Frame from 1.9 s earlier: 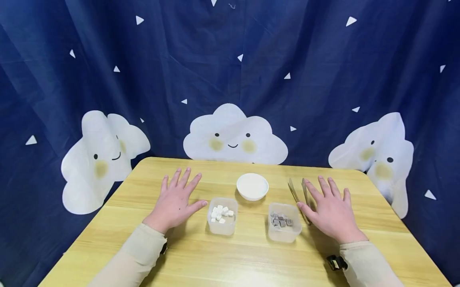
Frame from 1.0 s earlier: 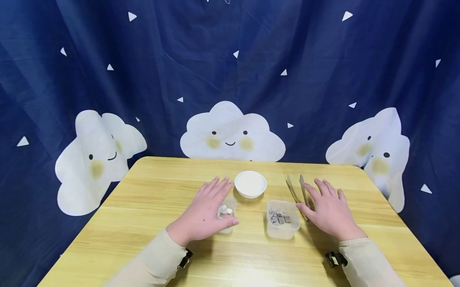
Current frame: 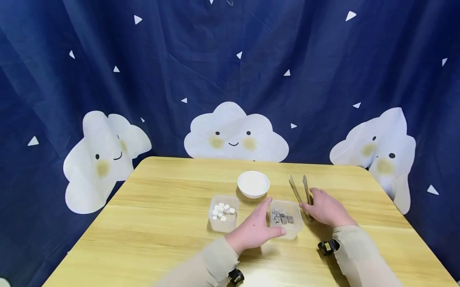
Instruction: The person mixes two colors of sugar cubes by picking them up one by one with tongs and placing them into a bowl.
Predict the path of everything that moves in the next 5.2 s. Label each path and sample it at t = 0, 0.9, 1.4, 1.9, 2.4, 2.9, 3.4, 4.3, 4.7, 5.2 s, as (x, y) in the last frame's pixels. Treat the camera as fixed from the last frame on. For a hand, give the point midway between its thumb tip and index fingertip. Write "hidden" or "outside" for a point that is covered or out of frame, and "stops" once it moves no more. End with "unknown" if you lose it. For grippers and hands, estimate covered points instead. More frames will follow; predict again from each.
metal tongs: (302, 198) (302, 195) (305, 186) (308, 177) (305, 197) (297, 208) (294, 209) (300, 203) (294, 194) (284, 189)
right hand: (305, 197) (305, 204) (311, 193) (312, 184) (309, 200) (303, 214) (303, 216) (305, 207) (300, 198) (290, 193)

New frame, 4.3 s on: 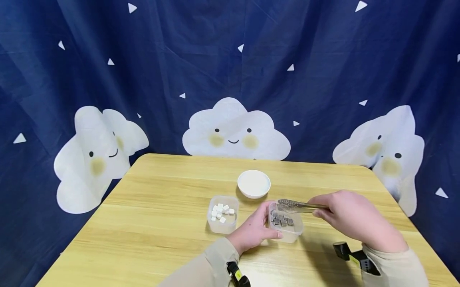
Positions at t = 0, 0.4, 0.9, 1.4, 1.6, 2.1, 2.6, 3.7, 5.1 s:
metal tongs: (303, 207) (298, 198) (286, 191) (284, 192) (284, 192) (284, 193) (286, 194) (304, 199) (297, 214)
brown sugar cube: hidden hidden (265, 187) (263, 187) (264, 188) (251, 187) stops
right hand: (309, 210) (304, 201) (293, 195) (288, 196) (288, 197) (288, 197) (290, 199) (309, 202) (304, 221)

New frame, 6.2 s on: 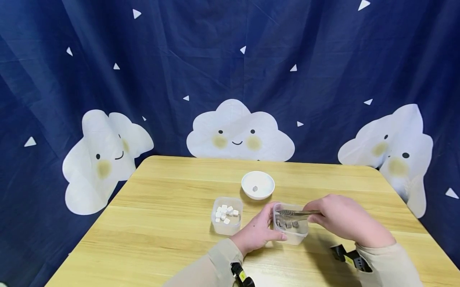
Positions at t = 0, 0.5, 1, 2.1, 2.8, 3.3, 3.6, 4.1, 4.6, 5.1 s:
metal tongs: (300, 214) (303, 206) (292, 191) (291, 194) (299, 195) (306, 203) (307, 207) (305, 213) (299, 214) (299, 214)
brown sugar cube: hidden hidden (272, 184) (258, 188) stops
right hand: (306, 219) (310, 210) (300, 198) (297, 201) (305, 198) (312, 205) (313, 210) (309, 216) (305, 218) (305, 218)

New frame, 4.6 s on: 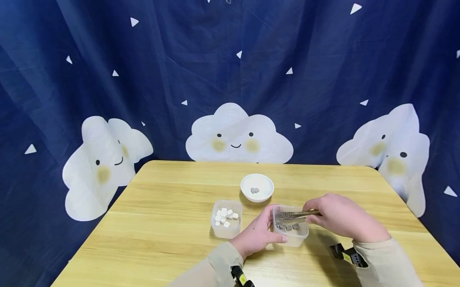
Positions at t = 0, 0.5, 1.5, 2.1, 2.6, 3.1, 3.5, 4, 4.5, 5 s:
metal tongs: (298, 215) (298, 215) (296, 218) (301, 212) (305, 199) (295, 193) (289, 195) (290, 196) (297, 198) (306, 203)
brown sugar cube: hidden hidden hidden hidden (281, 196) (272, 189) (268, 191) (256, 193) stops
right hand: (304, 219) (304, 219) (304, 221) (308, 217) (314, 203) (303, 197) (296, 200) (297, 200) (302, 202) (312, 206)

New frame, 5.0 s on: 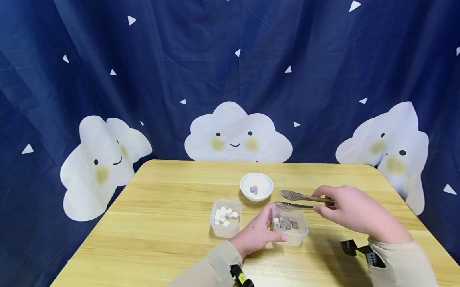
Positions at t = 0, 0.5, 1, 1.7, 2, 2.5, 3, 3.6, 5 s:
metal tongs: (305, 202) (306, 212) (299, 218) (295, 216) (296, 214) (295, 216) (300, 212) (297, 197) (292, 195)
brown sugar cube: hidden hidden hidden hidden hidden hidden hidden (272, 195) (257, 195)
right hand: (312, 205) (313, 216) (307, 225) (305, 221) (306, 221) (305, 222) (310, 218) (306, 201) (299, 200)

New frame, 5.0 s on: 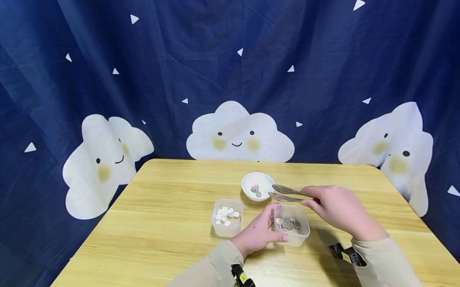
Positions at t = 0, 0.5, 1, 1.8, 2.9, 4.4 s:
metal tongs: (294, 195) (300, 199) (309, 206) (300, 219) (303, 213) (287, 192)
right hand: (301, 200) (306, 201) (315, 208) (306, 223) (311, 216) (297, 196)

